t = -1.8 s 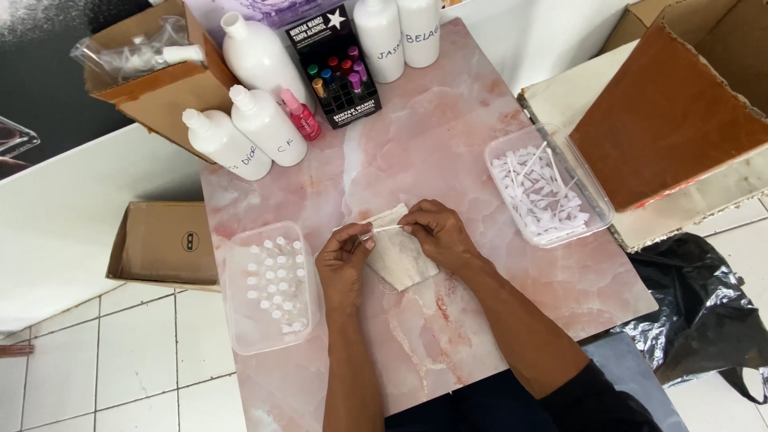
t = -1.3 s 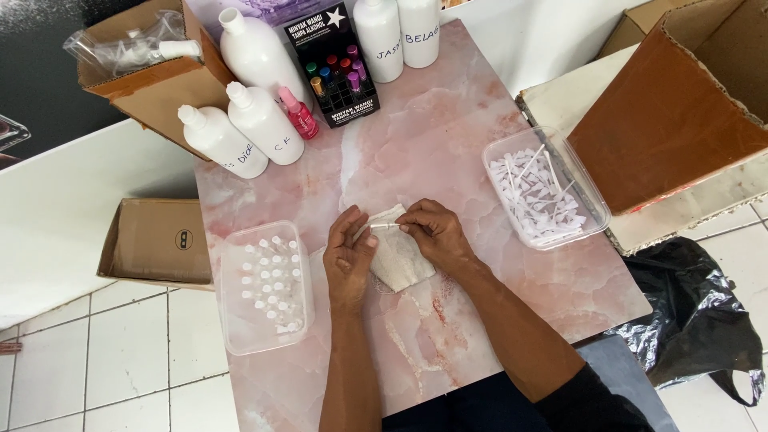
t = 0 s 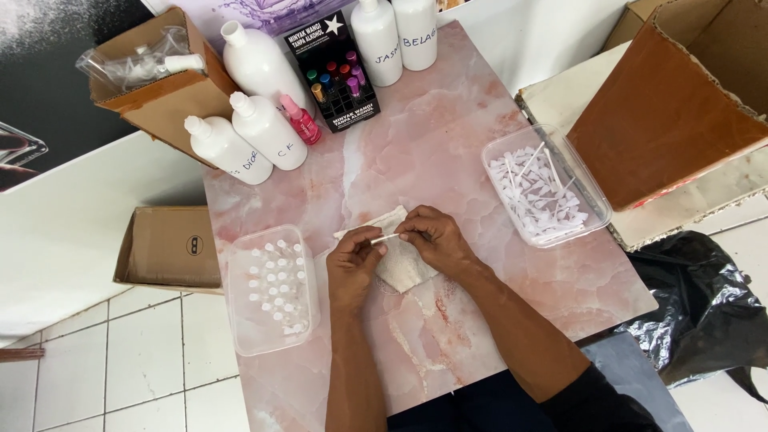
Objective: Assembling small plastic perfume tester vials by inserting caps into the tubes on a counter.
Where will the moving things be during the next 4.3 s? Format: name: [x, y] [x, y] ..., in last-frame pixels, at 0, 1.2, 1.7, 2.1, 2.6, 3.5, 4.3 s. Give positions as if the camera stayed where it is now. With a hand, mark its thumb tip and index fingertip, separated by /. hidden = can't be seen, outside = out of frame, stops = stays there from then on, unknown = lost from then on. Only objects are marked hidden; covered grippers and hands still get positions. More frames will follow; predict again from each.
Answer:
thin white plastic stick: [388, 236] [387, 238] [389, 239] [391, 235] [390, 236] [430, 207] [430, 213]
small clear tester vial: [370, 244] [370, 245] [376, 244] [375, 239] [377, 239] [386, 237] [386, 243]
left hand: [387, 249]/[375, 228] [383, 251]/[370, 231] [371, 237]/[378, 233] [381, 245]/[374, 226] [384, 243]/[380, 225] [393, 241]/[382, 230] [396, 243]/[375, 225]
right hand: [400, 235]/[394, 235] [402, 232]/[398, 232] [399, 235]/[394, 235] [403, 231]/[399, 231] [400, 232]/[396, 232] [422, 209]/[427, 199] [423, 214]/[428, 207]

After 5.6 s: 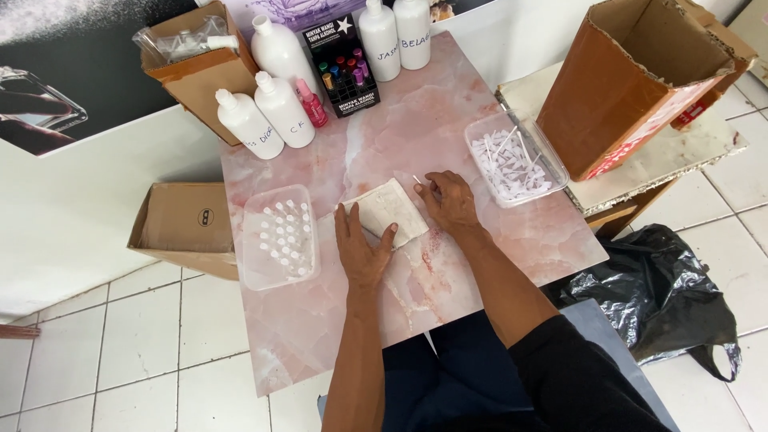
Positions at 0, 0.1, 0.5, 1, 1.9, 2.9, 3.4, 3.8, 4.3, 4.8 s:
small clear tester vial: [384, 203] [384, 203] [384, 203] [384, 203] [384, 203] [384, 203] [384, 203] [384, 203] [381, 189] [381, 187]
small white vial cap: hidden hidden hidden hidden hidden hidden [456, 143] [395, 154] [382, 163] [376, 169]
left hand: [395, 224]/[354, 204] [396, 227]/[355, 207] [401, 232]/[364, 213] [398, 230]/[361, 207] [483, 181]/[483, 166] [493, 174]/[491, 153] [399, 180]/[400, 168] [368, 177]/[367, 169] [393, 193]/[378, 183] [387, 190]/[379, 182]
right hand: [419, 185]/[426, 178] [420, 188]/[426, 180] [417, 204]/[426, 188] [414, 208]/[424, 190] [510, 163]/[507, 158] [502, 156]/[490, 151] [452, 141]/[455, 136] [395, 157]/[393, 147] [383, 166]/[381, 157] [378, 170]/[374, 163]

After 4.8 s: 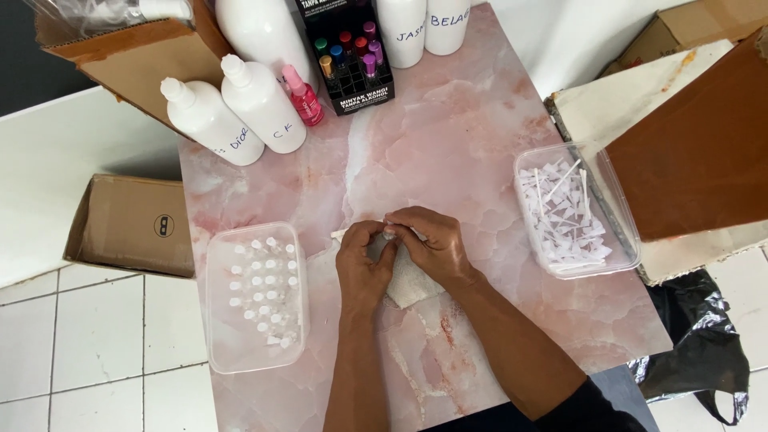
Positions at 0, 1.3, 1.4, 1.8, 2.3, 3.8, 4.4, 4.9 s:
small clear tester vial: [389, 234] [373, 244] stops
right hand: [389, 224]/[385, 215] [379, 241]/[377, 239] [379, 240]/[376, 238] [383, 235]/[377, 233] stops

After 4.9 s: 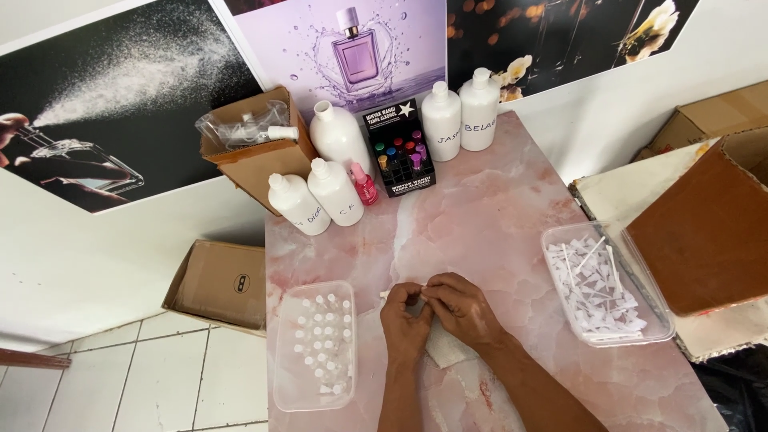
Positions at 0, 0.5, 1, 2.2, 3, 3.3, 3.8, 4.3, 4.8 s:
small clear tester vial: [418, 304] [418, 302] [418, 298] [419, 299] [418, 297] [418, 297] [418, 297] [418, 296] [418, 322]
small white vial cap: [422, 292] [423, 293] [423, 295] [424, 296] [424, 296] [425, 297] [425, 295] [425, 294] [423, 318]
left hand: [430, 300]/[426, 291] [430, 301]/[426, 294] [432, 304]/[422, 279] [431, 301]/[422, 274] [430, 301]/[420, 274] [430, 301]/[419, 274] [429, 301]/[419, 274] [428, 300]/[419, 274] [432, 321]/[418, 301]
right hand: [428, 295]/[421, 293] [427, 295]/[421, 295] [427, 294]/[424, 290] [428, 294]/[423, 288] [428, 293]/[424, 286] [427, 293]/[424, 285] [428, 292]/[424, 285] [428, 292]/[424, 284] [425, 314]/[419, 311]

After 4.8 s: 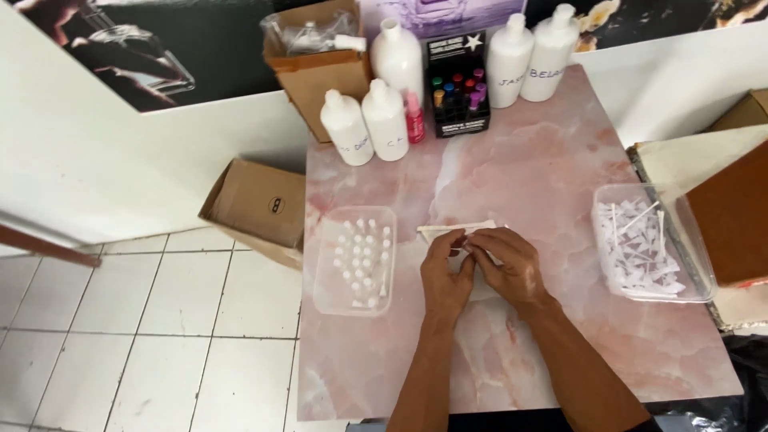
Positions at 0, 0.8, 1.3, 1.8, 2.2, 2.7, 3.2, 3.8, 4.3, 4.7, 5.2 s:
small clear tester vial: [462, 250] [344, 279] hidden hidden hidden hidden hidden hidden hidden hidden hidden
small white vial cap: [468, 247] [343, 275] hidden hidden hidden hidden hidden hidden hidden hidden hidden
left hand: [473, 252]/[464, 231] [328, 287]/[324, 272] [340, 293]/[346, 286] [344, 293]/[349, 290] [355, 289]/[360, 283] [440, 277]/[444, 265] [710, 213]/[722, 208] outside outside outside outside
right hand: [471, 243]/[468, 237] [353, 277]/[345, 274] [350, 285]/[348, 290] [356, 286]/[361, 295] [363, 276]/[358, 280] [458, 269]/[442, 259] outside outside outside outside outside

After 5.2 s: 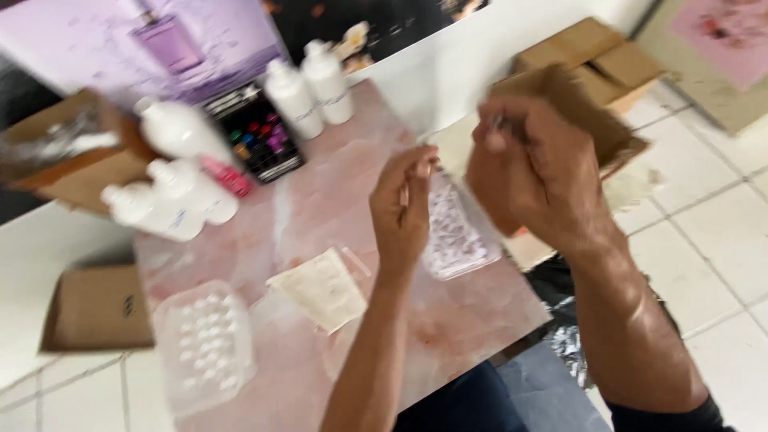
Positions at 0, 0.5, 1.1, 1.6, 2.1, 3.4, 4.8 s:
folded cream cloth: [322, 289] [322, 289] [318, 302] [314, 290] [307, 283] [304, 270] [301, 285]
small clear tester vial: [500, 124] [299, 268] [267, 288] [274, 286] [269, 292] [283, 275] [277, 277]
left hand: [423, 167]/[436, 153] [312, 289]/[294, 264] [282, 284]/[271, 274] [291, 268]/[276, 260] [289, 269]/[284, 273] [295, 271]/[284, 263] [276, 269]/[272, 258]
right hand: [500, 138]/[484, 106] [298, 272]/[288, 262] [304, 270]/[294, 263] [302, 261]/[291, 261] [297, 261]/[294, 249] [301, 235]/[289, 252] [288, 273]/[288, 268]

